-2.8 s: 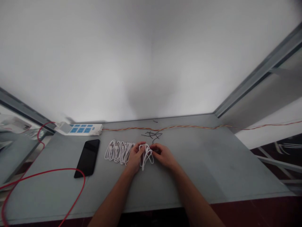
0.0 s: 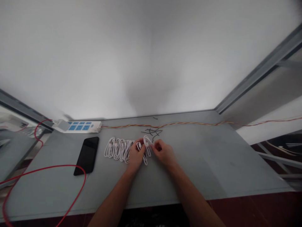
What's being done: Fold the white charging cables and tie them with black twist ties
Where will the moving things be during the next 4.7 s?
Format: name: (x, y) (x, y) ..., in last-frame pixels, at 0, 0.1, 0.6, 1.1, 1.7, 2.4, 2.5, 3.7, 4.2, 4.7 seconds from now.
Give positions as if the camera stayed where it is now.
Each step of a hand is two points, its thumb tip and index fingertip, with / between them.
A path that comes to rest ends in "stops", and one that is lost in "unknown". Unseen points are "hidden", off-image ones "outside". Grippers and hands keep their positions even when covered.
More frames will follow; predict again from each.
white charging cable: (146, 149) (146, 149) (149, 149) (150, 146) (154, 149) (151, 150) (151, 148) (147, 140) stops
left hand: (146, 144)/(144, 140) (146, 144)/(145, 140) (144, 142)/(142, 138) (133, 140)/(131, 141) (132, 149)/(132, 144) (113, 138)/(114, 136) (126, 138)/(128, 137) (141, 152)/(143, 150) stops
right hand: (151, 145)/(153, 146) (151, 145)/(153, 146) (158, 148)/(155, 144) (172, 141)/(170, 141) (181, 139)/(179, 139) (192, 139)/(189, 139) (175, 144)/(173, 142) (153, 150)/(151, 149) stops

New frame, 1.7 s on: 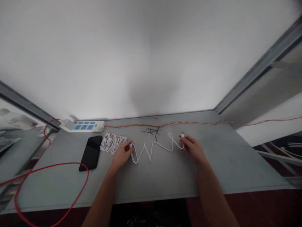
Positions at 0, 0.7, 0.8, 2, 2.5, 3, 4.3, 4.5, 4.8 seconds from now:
white charging cable: (155, 148) (152, 147) (151, 145) (147, 138) (147, 139) (147, 139) (149, 142) (147, 142) (146, 141)
left hand: (133, 148)/(134, 142) (115, 136)/(117, 134) (128, 136)/(130, 136) (142, 150)/(144, 148) (141, 149)/(143, 147) (141, 149)/(143, 147) (139, 148)/(139, 147) (137, 145)/(134, 148) (137, 144)/(130, 146)
right hand: (180, 137)/(179, 138) (191, 137)/(188, 137) (174, 141)/(172, 140) (153, 147)/(151, 147) (153, 148)/(152, 147) (153, 147)/(152, 146) (159, 140)/(161, 134) (159, 144)/(161, 142) (155, 147)/(158, 146)

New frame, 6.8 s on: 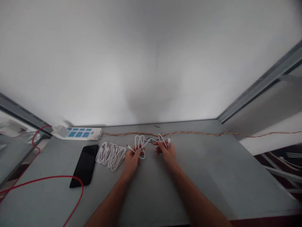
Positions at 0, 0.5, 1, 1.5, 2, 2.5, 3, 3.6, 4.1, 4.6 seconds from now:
white charging cable: (148, 143) (152, 145) (152, 146) (151, 146) (149, 149) (151, 145) (152, 146) (149, 145) (148, 145) (144, 144)
left hand: (140, 147)/(142, 145) (150, 156)/(154, 149) (149, 156)/(153, 150) (143, 149)/(145, 145) (139, 146)/(144, 143) (147, 152)/(147, 148) (146, 150)/(147, 150) (147, 151)/(138, 157) (146, 152)/(139, 157) (139, 148)/(132, 152)
right hand: (158, 141)/(164, 145) (150, 148)/(154, 148) (151, 148)/(154, 146) (153, 145)/(156, 145) (151, 145)/(151, 146) (150, 147)/(154, 144) (151, 146)/(156, 145) (151, 147)/(156, 144) (157, 143)/(155, 146) (159, 140)/(152, 142)

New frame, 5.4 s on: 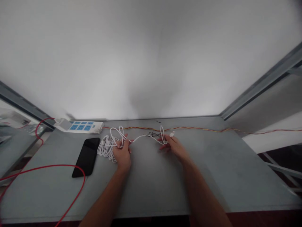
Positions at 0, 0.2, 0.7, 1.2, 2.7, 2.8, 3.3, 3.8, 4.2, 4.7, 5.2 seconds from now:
white charging cable: (142, 136) (141, 136) (145, 140) (146, 139) (150, 139) (150, 139) (149, 139) (144, 143) (138, 145) (136, 144) (140, 145)
left hand: (129, 139)/(122, 145) (127, 138)/(121, 145) (141, 145)/(135, 148) (145, 144)/(136, 148) (149, 146)/(147, 142) (151, 150)/(148, 142) (150, 150)/(149, 141) (151, 150)/(150, 143) (148, 145)/(146, 148) (144, 142)/(143, 143) (141, 142)/(143, 147)
right hand: (164, 135)/(159, 137) (167, 135)/(162, 136) (154, 147)/(153, 149) (151, 142)/(148, 142) (153, 140)/(152, 139) (152, 141)/(152, 139) (151, 142)/(151, 140) (148, 149)/(143, 145) (151, 148)/(148, 138) (158, 138)/(157, 136) (156, 138)/(156, 140)

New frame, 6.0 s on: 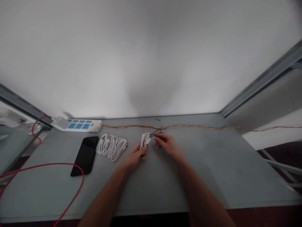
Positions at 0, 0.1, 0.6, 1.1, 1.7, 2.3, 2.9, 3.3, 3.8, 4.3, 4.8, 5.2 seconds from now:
white charging cable: (145, 141) (145, 141) (147, 142) (149, 141) (148, 141) (150, 141) (152, 141) (152, 141) (152, 140) (151, 137) (154, 136) (175, 131)
black twist tie: (156, 140) (155, 140) (147, 145) (148, 145) (147, 145) (148, 146) hidden hidden hidden (150, 141) (154, 138) (164, 136)
left hand: (149, 146)/(148, 147) (148, 145)/(148, 147) (146, 142)/(148, 148) (148, 145)/(151, 146) (148, 144)/(152, 142) (149, 144)/(151, 147) (148, 147)/(150, 140) (147, 148)/(149, 138) (149, 149)/(149, 138) (151, 151)/(149, 136) (149, 151)/(151, 137) (130, 148)/(134, 138)
right hand: (155, 138)/(154, 136) (154, 138)/(153, 138) (147, 146)/(146, 147) (150, 142)/(149, 145) (154, 137)/(154, 140) (148, 147)/(148, 149) (146, 145)/(148, 150) (147, 146)/(147, 148) (148, 145)/(148, 148) (150, 142)/(149, 141) (155, 137)/(153, 135) (176, 133)/(175, 134)

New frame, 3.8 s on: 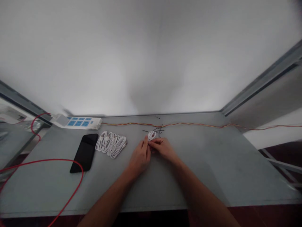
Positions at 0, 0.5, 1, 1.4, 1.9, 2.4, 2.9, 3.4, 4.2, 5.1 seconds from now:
white charging cable: (151, 138) (150, 135) (154, 134) (174, 129) (175, 133) stops
white charging cable: (119, 147) (119, 147) (119, 147) (119, 147) (136, 147) (137, 147) (147, 144) (146, 144) (145, 143) (147, 142)
black twist tie: hidden (149, 139) (154, 136) (164, 134) (175, 133) stops
left hand: (148, 147)/(149, 136) (151, 149)/(148, 133) (148, 149)/(150, 134) (129, 145)/(134, 136) (126, 138)/(130, 131) (123, 138)/(125, 132) (122, 140)/(126, 133) (142, 145)/(143, 140) (138, 148)/(143, 140) (135, 138)/(135, 137)
right hand: (147, 143)/(147, 145) (150, 139)/(148, 139) (154, 135)/(152, 133) (175, 131)/(175, 132) (150, 141)/(148, 138) (144, 149)/(142, 147) (154, 144)/(150, 142) (154, 143)/(150, 139) (151, 140)/(151, 140) (156, 132)/(154, 134)

